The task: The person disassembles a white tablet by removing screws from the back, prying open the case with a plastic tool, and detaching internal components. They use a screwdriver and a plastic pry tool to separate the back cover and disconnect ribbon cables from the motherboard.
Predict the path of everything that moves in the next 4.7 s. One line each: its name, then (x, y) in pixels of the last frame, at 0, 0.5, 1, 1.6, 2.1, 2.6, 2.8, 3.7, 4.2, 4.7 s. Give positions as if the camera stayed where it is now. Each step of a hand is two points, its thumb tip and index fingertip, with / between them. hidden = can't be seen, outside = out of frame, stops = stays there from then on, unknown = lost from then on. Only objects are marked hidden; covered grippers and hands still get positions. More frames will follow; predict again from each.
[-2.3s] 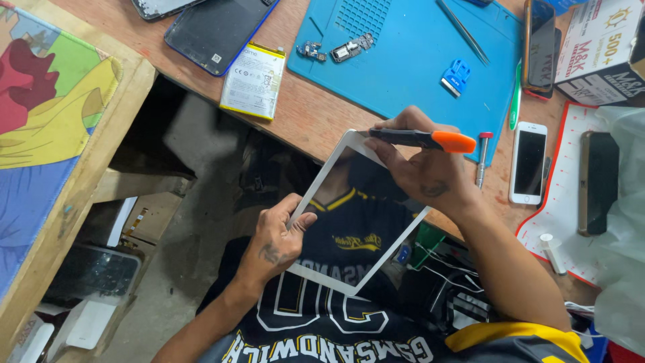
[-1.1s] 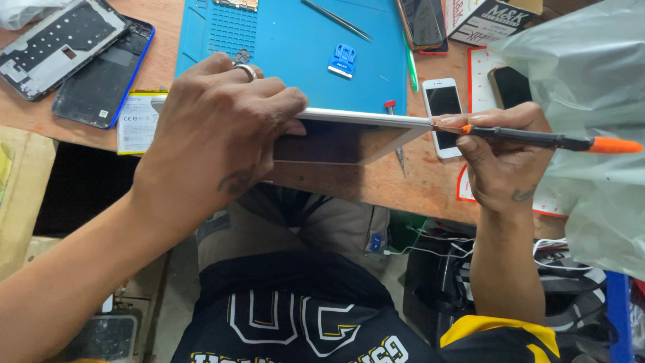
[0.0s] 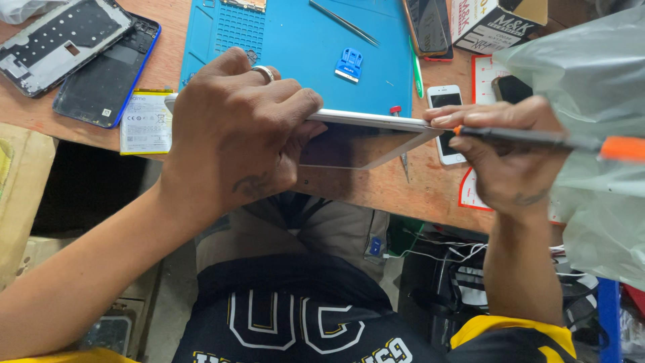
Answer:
white tablet body with screen: (343, 141) (311, 138) (295, 144) (285, 140) (289, 142) (280, 145) (270, 146) (242, 145) stops
orange and black pry tool: (549, 139) (518, 155) (491, 109) (396, 204) (472, 102) (449, 130) (431, 144) (347, 144) (306, 192) (338, 140)
left hand: (318, 120)/(297, 120) (226, 97)/(219, 107) (219, 103)/(220, 116) (194, 100)/(221, 117) (193, 98)/(221, 116) (186, 103)/(224, 121) (185, 104)/(224, 121) (167, 107)/(221, 115) stops
right hand: (456, 139)/(479, 122) (427, 143)/(455, 126) (399, 122)/(417, 108) (359, 137)/(375, 146) (378, 113)/(402, 99) (357, 126)/(380, 100) (331, 144)/(357, 117) (261, 128)/(276, 115) (236, 142)/(251, 137) (244, 128)/(265, 113)

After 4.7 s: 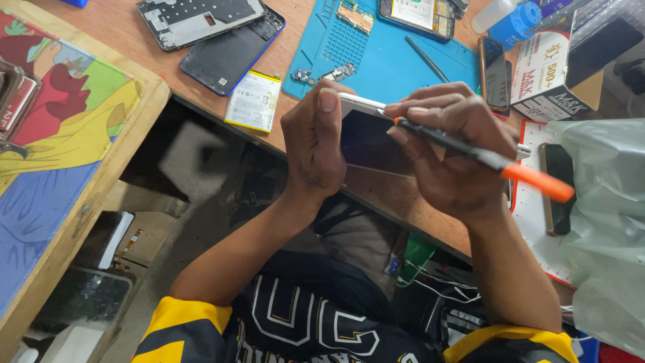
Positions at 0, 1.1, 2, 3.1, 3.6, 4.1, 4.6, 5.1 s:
white tablet body with screen: (371, 142) (425, 153) (463, 168) (551, 208) (572, 139) (576, 153) (562, 144) (592, 136)
silver tablet back cover: hidden hidden hidden (489, 184) (554, 137) (557, 147) (554, 141) (573, 132)
orange and black pry tool: (479, 156) outside (539, 211) (577, 181) outside outside outside outside
left hand: (326, 92)/(350, 112) (356, 102)/(361, 110) (481, 168)/(472, 157) (512, 245)/(522, 220) (502, 225)/(513, 193) (534, 226)/(585, 193) (520, 206)/(557, 164) (515, 217)/(594, 189)
right hand: (386, 128)/(417, 120) (639, 160)/(637, 135) (487, 174)/(522, 172) (549, 181)/(543, 140) (615, 118)/(598, 64) (598, 124)/(589, 56) (602, 138)/(583, 60) (593, 159)/(605, 74)

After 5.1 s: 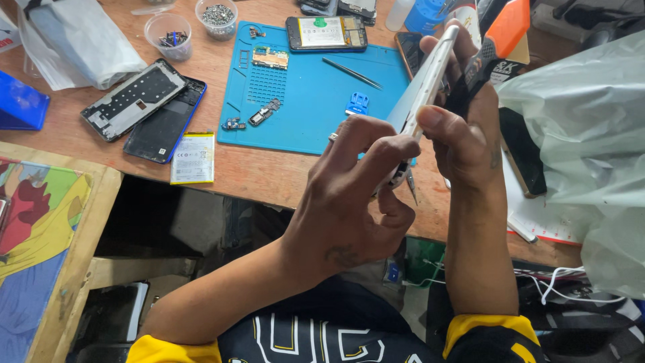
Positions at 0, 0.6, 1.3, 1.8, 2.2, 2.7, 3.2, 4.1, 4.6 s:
white tablet body with screen: (423, 101) (416, 112) (408, 121) (429, 118) (432, 119) (434, 122) (413, 134) (419, 264) (394, 311)
silver tablet back cover: (407, 104) (420, 78) (413, 83) (409, 95) (411, 99) (411, 101) (397, 97) (396, 212) (377, 231)
orange and black pry tool: (482, 66) (491, 76) (622, 168) (623, 138) (634, 126) (598, 173) (568, 166) (541, 313) (515, 349)
left hand: (381, 194)/(406, 152) (350, 135)/(381, 104) (315, 101)/(353, 86) (314, 116)/(351, 102) (313, 124)/(355, 106) (317, 125)/(357, 109) (306, 124)/(349, 108) (328, 246)/(329, 202) (320, 284)/(336, 251)
right hand: (434, 120)/(451, 36) (440, 103)/(476, 47) (519, 125)/(541, 107) (502, 117)/(521, 99) (510, 118)/(526, 101) (506, 114)/(523, 104) (483, 112)/(501, 99) (483, 247)/(492, 245) (447, 312)/(457, 304)

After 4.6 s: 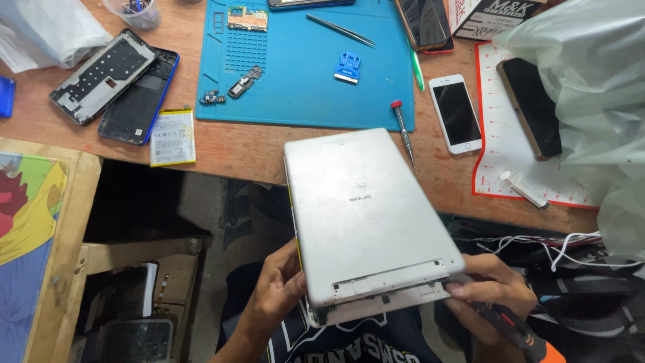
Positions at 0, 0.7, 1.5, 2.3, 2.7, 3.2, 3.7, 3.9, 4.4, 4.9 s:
white tablet body with screen: (383, 305) (352, 229) (324, 191) (324, 191) (324, 191) (324, 191) (324, 191) (322, 157) (295, 148) (302, 153)
silver tablet back cover: (368, 212) (340, 150) (357, 115) (328, 27) (377, 96) (390, 140) (468, 119) (453, 115) (452, 143) (428, 162)
orange and black pry tool: (516, 331) (445, 261) (470, 257) (482, 251) (513, 231) (502, 220) (559, 224) (549, 215) (556, 228) (542, 243)
left hand: (304, 274)/(326, 234) (311, 209)/(312, 195) (326, 149)/(333, 137) outside (296, 60)/(303, 66) (332, 97)/(333, 86) (269, 207)/(276, 205) (316, 246)/(316, 227) (266, 222)/(275, 209) (255, 229)/(265, 216)
right hand: (444, 293)/(455, 285) (404, 224)/(411, 215) (431, 212)/(434, 205) (443, 209)/(442, 198) (476, 202)/(452, 189) (457, 207)/(446, 197) (507, 202)/(499, 194) (503, 196)/(490, 187) (516, 213)/(502, 217) (490, 226)/(478, 218)

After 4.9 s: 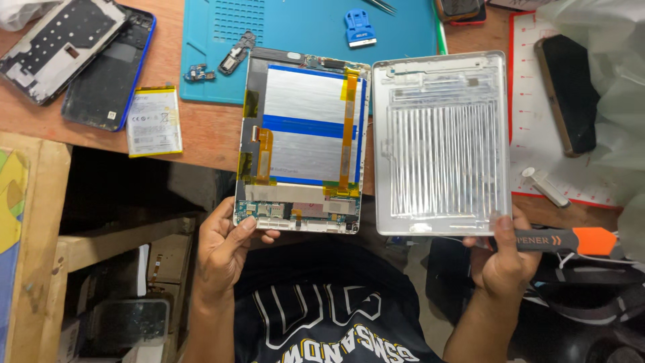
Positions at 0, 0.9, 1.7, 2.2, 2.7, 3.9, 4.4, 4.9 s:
white tablet body with screen: (304, 141) (309, 144) (278, 124) (282, 129) stops
silver tablet back cover: (441, 144) (470, 134) (347, 175) (375, 151) (345, 196) (391, 215) (404, 198) (408, 158)
orange and black pry tool: (559, 240) (578, 242) (461, 227) (489, 229) (508, 114) outside (395, 18) (395, 18)
red-capped precision screwdriver: (416, 109) (416, 109) (416, 109) (416, 109) (416, 109) (416, 109) (462, 42) (501, 157)
left hand: (249, 219)/(260, 203) (299, 227)/(309, 209) (289, 213)/(302, 205) (310, 249)/(352, 240) (301, 266)/(315, 241) (347, 274)/(362, 257) (369, 255)/(382, 242) (379, 238)/(382, 223)
right hand: (504, 218)/(490, 208) (521, 218)/(506, 215) (432, 232)/(415, 215) (441, 227)/(429, 207) (472, 142)/(481, 121) (349, 16)/outside (459, 41)/(468, 32) (484, 158)/(490, 144)

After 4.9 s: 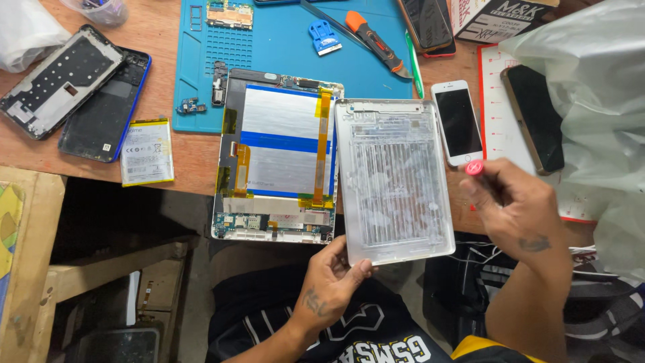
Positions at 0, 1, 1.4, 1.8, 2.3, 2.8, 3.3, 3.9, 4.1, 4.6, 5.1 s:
white tablet body with screen: (280, 156) (280, 156) (280, 156) (274, 168) (261, 170) (244, 176) (244, 178) (244, 178) (239, 178) (229, 179) (242, 181)
silver tablet back cover: (394, 182) (394, 175) (397, 173) (388, 163) stops
red-capped precision screwdriver: (480, 179) (462, 117) (468, 162) (451, 173) (460, 213) (445, 221) (421, 229) (407, 239) (388, 238) (342, 229) (391, 214)
left hand: (369, 260)/(372, 244) (355, 253)/(372, 250) (346, 251)/(357, 242) (314, 250)/(327, 251) (307, 255)/(311, 248) (212, 255)/(210, 246) (204, 231)/(205, 221) (200, 230)/(197, 215) (199, 234)/(196, 220) (206, 249)/(199, 234) (213, 250)/(204, 231)
right hand: (465, 180)/(470, 167) (453, 121)/(457, 111) (442, 157)/(450, 149) (426, 181)/(424, 176) (438, 228)/(425, 212) (443, 240)/(424, 226) (397, 246)/(398, 232) (379, 257)/(384, 245) (354, 256)/(374, 242) (311, 245)/(338, 217) (363, 223)/(396, 202)

